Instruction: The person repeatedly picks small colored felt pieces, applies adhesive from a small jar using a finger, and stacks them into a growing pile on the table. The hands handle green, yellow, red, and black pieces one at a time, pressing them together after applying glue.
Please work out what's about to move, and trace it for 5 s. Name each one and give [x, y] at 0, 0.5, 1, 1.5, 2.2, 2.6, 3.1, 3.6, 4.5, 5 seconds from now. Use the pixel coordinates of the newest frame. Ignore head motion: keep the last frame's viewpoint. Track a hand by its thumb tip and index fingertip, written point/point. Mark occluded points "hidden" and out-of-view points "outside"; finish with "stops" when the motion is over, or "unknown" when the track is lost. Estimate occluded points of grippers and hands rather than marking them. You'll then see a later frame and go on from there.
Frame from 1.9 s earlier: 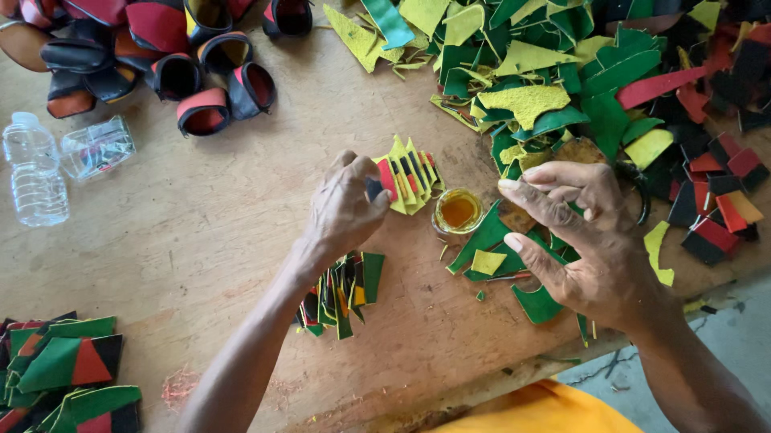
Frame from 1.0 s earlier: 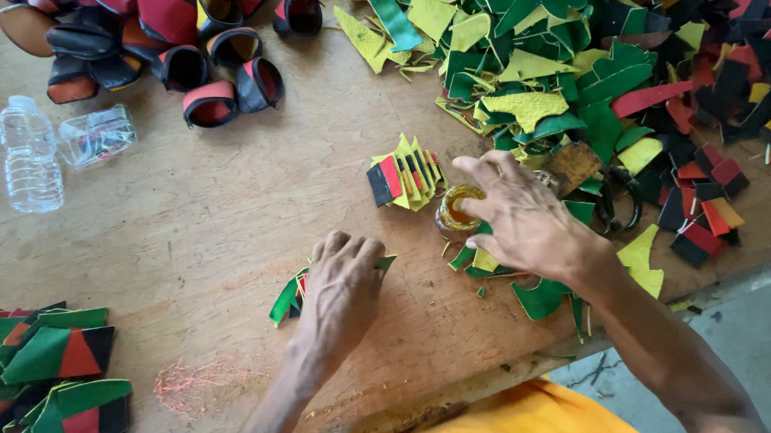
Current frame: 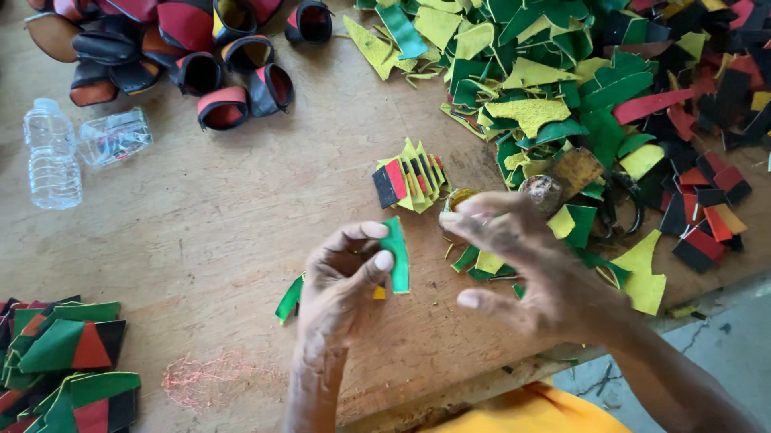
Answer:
green felt strip with yellow back: [395, 254] [404, 257] [402, 251] [395, 242] [394, 265] [379, 189] [393, 194] [391, 185] stops
black and yellow felt piece: [378, 291] [378, 291] [378, 291] [378, 291] [378, 291] [378, 291] [378, 291] [378, 291] [378, 291] [372, 272]
left hand: [387, 256]/[382, 230] [393, 260]/[390, 232] [392, 253]/[388, 226] [384, 246]/[381, 217] [398, 273]/[388, 254] [363, 227]/[373, 197] [387, 198]/[390, 181] [393, 196]/[390, 171] [368, 297]/[366, 265] [376, 274]/[376, 261]
right hand: [461, 300]/[451, 218] [438, 314]/[415, 238] [439, 286]/[419, 250] [441, 301]/[411, 283] [457, 227]/[440, 185] [515, 233]/[522, 182] [532, 238]/[545, 184] [516, 258]/[506, 201] [488, 250]/[477, 217] [518, 246]/[531, 197]

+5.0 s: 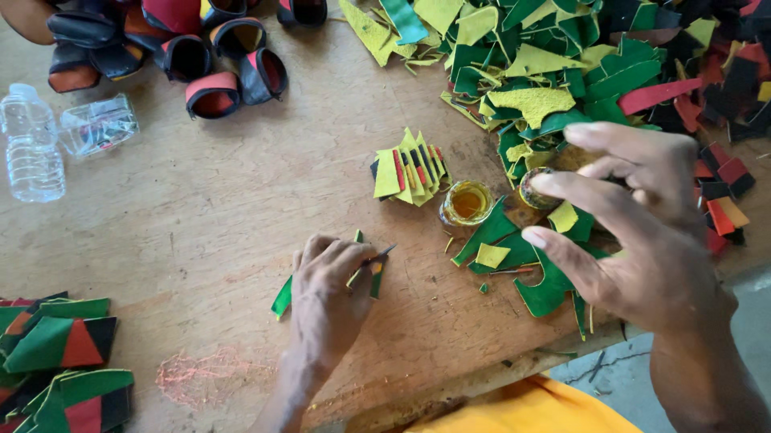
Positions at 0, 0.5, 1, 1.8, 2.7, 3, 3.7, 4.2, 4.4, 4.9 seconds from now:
black and yellow felt piece: [371, 263] [395, 255] [396, 252] [387, 240] [377, 191] [383, 185] [392, 188] stops
left hand: [375, 266]/[375, 252] [388, 254]/[380, 232] [387, 253]/[382, 226] [384, 249]/[372, 214] [370, 220]/[373, 189] [378, 187]/[378, 172] [387, 194]/[387, 173] [385, 194]/[386, 173] [383, 270]/[381, 251] [376, 282]/[393, 264]
right hand: [522, 239]/[537, 188] [445, 314]/[425, 230] [446, 310]/[425, 258] [435, 293]/[405, 264] [521, 232]/[539, 173] [540, 236]/[562, 181] [535, 238]/[547, 182] [517, 257]/[508, 201] [502, 262]/[487, 211] [483, 242]/[473, 205]

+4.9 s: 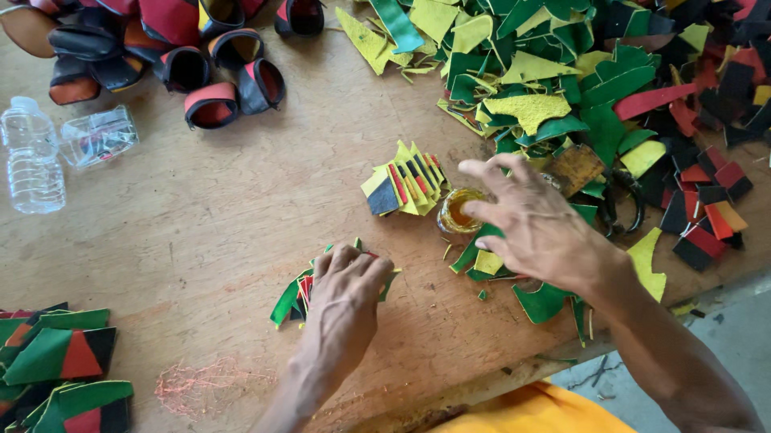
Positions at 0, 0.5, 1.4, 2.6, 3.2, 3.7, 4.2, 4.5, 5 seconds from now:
tapered green felt piece with yellow back: [388, 281] [369, 262] [396, 262] [398, 269] [363, 193] [378, 186] [372, 187] stops
left hand: [373, 287]/[390, 268] [365, 273]/[353, 251] [390, 266]/[384, 236] [393, 264]/[388, 234] [358, 227]/[362, 201] [378, 198]/[375, 184] [376, 200]/[373, 179] [360, 283]/[362, 263] [360, 265]/[364, 257]
right hand: [479, 245]/[468, 209] [539, 259]/[573, 198] [437, 307]/[409, 266] [442, 244]/[406, 231] [511, 228]/[519, 178] [560, 212]/[585, 164] [502, 263]/[484, 209] [490, 251]/[467, 204] [484, 242]/[471, 204]

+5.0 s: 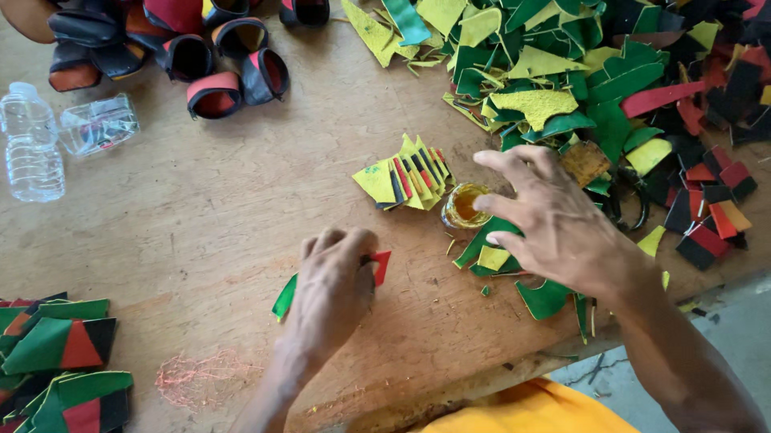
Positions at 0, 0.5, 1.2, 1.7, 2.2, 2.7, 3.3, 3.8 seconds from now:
red and black felt piece: [376, 267] [365, 250] [404, 264] [402, 252] [401, 249] [393, 237] [374, 198] [386, 195]
left hand: [368, 263]/[373, 255] [368, 254]/[358, 237] [396, 266]/[391, 232] [391, 253]/[387, 222] [390, 249]/[386, 219] [386, 238]/[375, 205] [372, 225]/[373, 203] [387, 204]/[386, 189]
right hand: [494, 243]/[481, 205] [507, 279]/[517, 212] [441, 314]/[418, 250] [436, 279]/[413, 246] [454, 257]/[419, 237] [439, 285]/[402, 274] [518, 237]/[522, 192] [524, 232]/[529, 185]

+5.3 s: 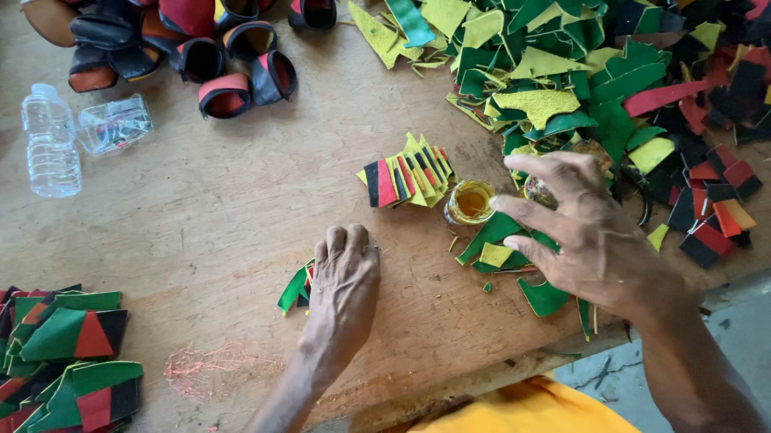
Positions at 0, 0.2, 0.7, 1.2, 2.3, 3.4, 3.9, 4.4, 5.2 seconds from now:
small green felt piece with yellow back: hidden [384, 260] [366, 237] [398, 248] [397, 241] [403, 261] [374, 186] [387, 187] [382, 186]
left hand: [349, 273]/[361, 249] [372, 269]/[375, 252] [355, 249]/[355, 241] [388, 253]/[384, 229] [388, 247]/[382, 223] [395, 275]/[386, 256] [364, 195]/[364, 169] [377, 194]/[379, 177] [364, 218]/[344, 193]
right hand: [508, 251]/[496, 208] [506, 251]/[489, 205] [526, 238]/[546, 182] [440, 308]/[420, 220] [439, 274]/[414, 248] [454, 232]/[439, 184] [507, 228]/[512, 173] [530, 228]/[537, 174] [490, 252]/[479, 208]

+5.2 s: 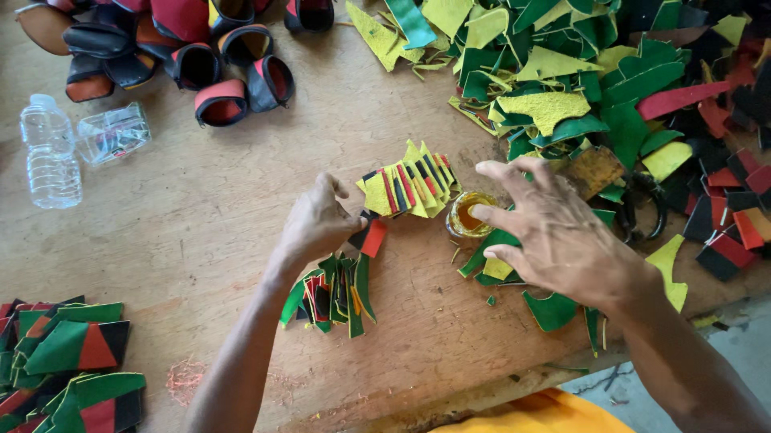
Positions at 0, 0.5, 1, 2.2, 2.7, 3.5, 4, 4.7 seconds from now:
orange-red and black felt piece: [367, 236] [342, 227] [346, 247] [381, 273] [371, 263] [347, 207] [366, 190] [369, 179]
left hand: [361, 220]/[341, 195] [342, 215]/[341, 211] [350, 234]/[345, 219] [385, 257]/[383, 235] [383, 251]/[377, 229] [359, 211]/[360, 203] [374, 201]/[372, 183] [379, 206]/[383, 169]
right hand: [488, 256]/[477, 211] [496, 253]/[493, 217] [494, 299]/[498, 228] [437, 284]/[407, 257] [440, 296]/[404, 281] [505, 236]/[520, 152] [500, 216]/[524, 127] [412, 181]/[384, 118]

